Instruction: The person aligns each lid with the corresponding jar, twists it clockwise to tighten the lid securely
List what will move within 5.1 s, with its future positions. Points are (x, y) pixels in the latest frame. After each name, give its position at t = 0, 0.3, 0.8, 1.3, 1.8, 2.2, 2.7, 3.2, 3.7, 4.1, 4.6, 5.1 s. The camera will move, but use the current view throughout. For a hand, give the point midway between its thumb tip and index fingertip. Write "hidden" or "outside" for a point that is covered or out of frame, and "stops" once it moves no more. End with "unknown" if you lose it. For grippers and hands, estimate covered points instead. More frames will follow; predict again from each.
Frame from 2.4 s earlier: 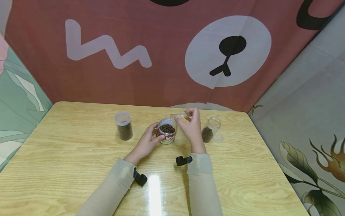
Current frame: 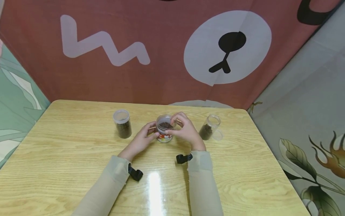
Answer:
right hand: (170, 128) (168, 129) (166, 129) (164, 124) stops

